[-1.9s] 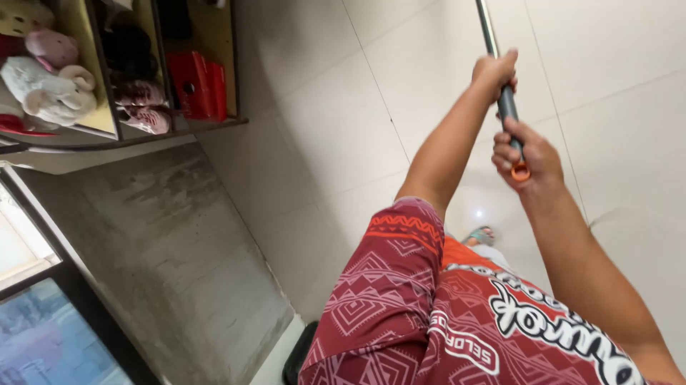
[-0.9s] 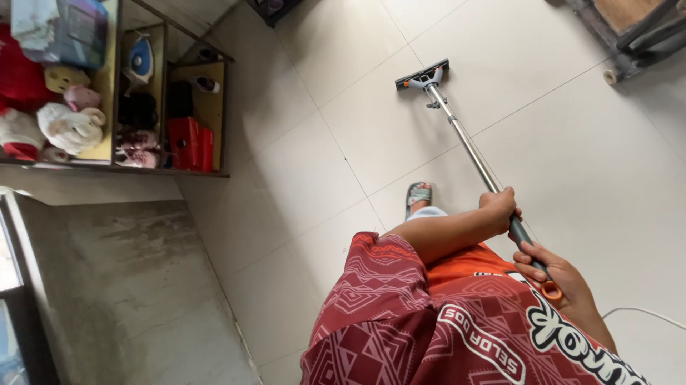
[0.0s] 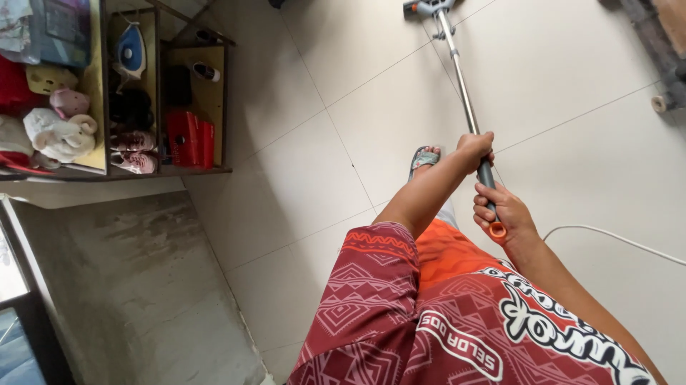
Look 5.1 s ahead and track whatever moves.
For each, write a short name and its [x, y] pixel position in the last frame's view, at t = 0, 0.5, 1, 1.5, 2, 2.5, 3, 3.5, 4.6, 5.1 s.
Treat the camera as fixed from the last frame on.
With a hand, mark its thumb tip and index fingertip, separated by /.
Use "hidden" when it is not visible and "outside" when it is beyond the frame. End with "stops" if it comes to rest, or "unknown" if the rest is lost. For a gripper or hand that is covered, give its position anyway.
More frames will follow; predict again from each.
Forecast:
sponge mop with metal handle: [465, 96] outside [438, 13] [463, 141] [451, 106] outside outside [519, 107] outside outside
left hand: [490, 134]/[491, 149] outside/[470, 16] [468, 62]/[466, 79] [499, 182]/[500, 191] [484, 134]/[482, 147] outside/[441, 11] [458, 1]/[460, 22] [548, 163]/[546, 173] outside outside
right hand: [477, 183]/[481, 185] [449, 20]/[453, 26] [448, 96]/[452, 99] [512, 243]/[514, 256] [474, 191]/[470, 189] [420, 12]/[421, 17] [449, 20]/[446, 24] [563, 216]/[557, 238] outside outside

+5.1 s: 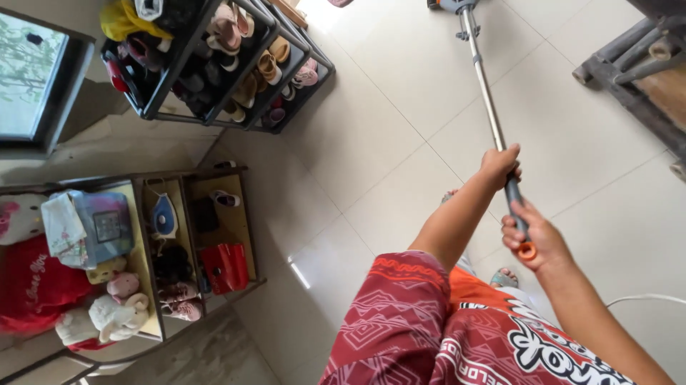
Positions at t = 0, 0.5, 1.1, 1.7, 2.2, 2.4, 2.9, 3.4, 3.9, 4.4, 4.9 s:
sponge mop with metal handle: [490, 106] [536, 254] [517, 184] [446, 31] [495, 153] [537, 213] [504, 137] [461, 69] [507, 158] [563, 257] [501, 332]
left hand: [518, 147]/[513, 157] [571, 281]/[566, 290] [538, 205]/[537, 217] [465, 61]/[465, 75] [523, 188]/[521, 200] [568, 245]/[567, 255] [528, 165]/[530, 176] [489, 100]/[492, 115] [544, 175]/[547, 188] [601, 255]/[606, 272] [530, 334]/[529, 344]
right hand: [511, 204]/[507, 189] [601, 382]/[587, 367] [547, 296]/[543, 273] [447, 100]/[451, 88] [535, 264]/[530, 240] [624, 341]/[598, 314] [551, 239]/[541, 223] [496, 147]/[496, 137] [573, 253]/[556, 247] [656, 367]/[638, 365] outside

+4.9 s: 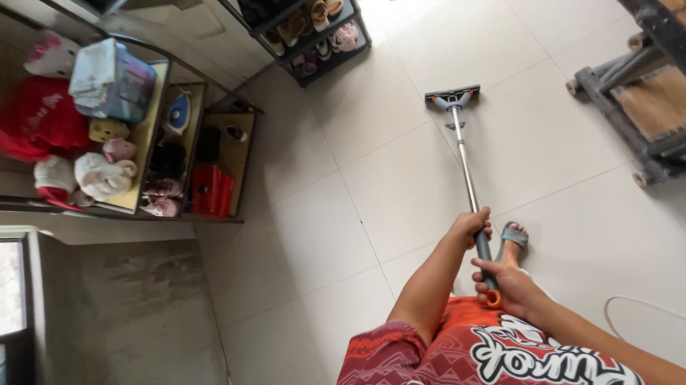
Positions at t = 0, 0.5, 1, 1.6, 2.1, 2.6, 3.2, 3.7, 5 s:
sponge mop with metal handle: [468, 180] [456, 229] [531, 311] [582, 325] [564, 195] [518, 172] [562, 323] [549, 264] [536, 329]
left hand: [491, 208]/[488, 218] [486, 249]/[486, 261] [562, 346]/[558, 353] [594, 349]/[596, 366] [570, 226]/[567, 243] [521, 204]/[516, 218] [577, 346]/[580, 358] [561, 296]/[563, 309] [555, 350]/[561, 363]
right hand: [473, 261]/[476, 264] [471, 317]/[469, 321] outside outside [585, 284]/[590, 296] [512, 251]/[512, 257] outside outside outside

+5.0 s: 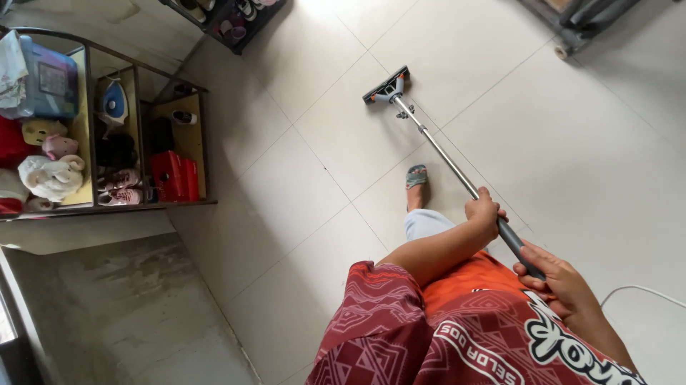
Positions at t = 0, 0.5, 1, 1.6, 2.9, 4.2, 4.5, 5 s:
sponge mop with metal handle: [454, 170] [448, 146] [384, 84] [386, 147] [346, 145] [353, 265] [341, 256] [281, 214]
left hand: [479, 189]/[487, 200] [475, 169]/[484, 182] [403, 110]/[410, 123] [412, 162]/[423, 171] [371, 160]/[380, 172] [382, 262]/[394, 268] [367, 253]/[379, 260] [313, 217]/[325, 225]
right hand: [524, 250]/[514, 240] [510, 229]/[506, 213] [400, 142]/[407, 137] [421, 214]/[426, 202] [374, 209]/[384, 192] [405, 346]/[408, 316] [382, 331]/[388, 302] [300, 277]/[315, 254]

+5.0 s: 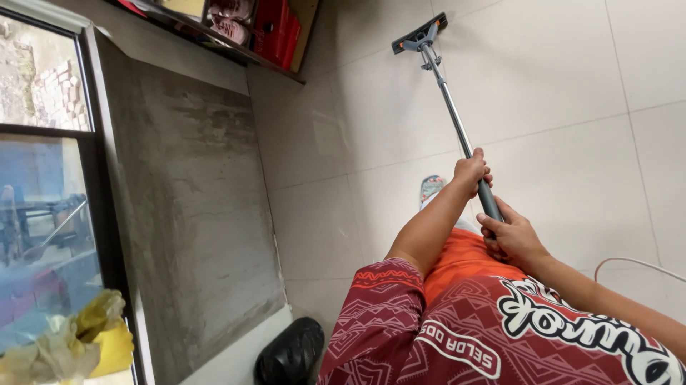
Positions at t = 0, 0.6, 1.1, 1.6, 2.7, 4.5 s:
sponge mop with metal handle: [458, 126] [401, 100] [412, 177] [441, 246] [341, 90] [444, 206]
left hand: [477, 147]/[486, 163] [426, 126]/[432, 140] [442, 188]/[447, 200] [472, 251]/[474, 261] [368, 114]/[374, 125] [486, 263]/[492, 265]
right hand: [479, 215]/[496, 194] [392, 176]/[414, 163] [424, 268]/[441, 247] [491, 352]/[491, 329] [335, 159]/[356, 145] [494, 291]/[511, 296]

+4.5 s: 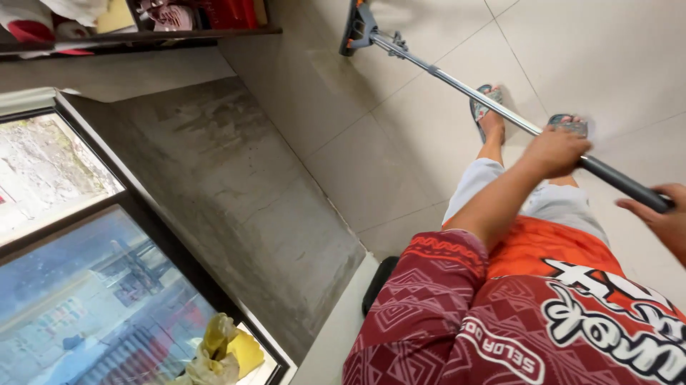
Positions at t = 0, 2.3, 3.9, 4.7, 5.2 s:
sponge mop with metal handle: [498, 109] [482, 89] [554, 99] [668, 94] outside
left hand: [579, 158]/[588, 156] [525, 117]/[527, 116] [593, 158]/[602, 148] outside outside
right hand: [603, 194]/[630, 191] [586, 152]/[614, 149] [638, 207]/[664, 218] unknown

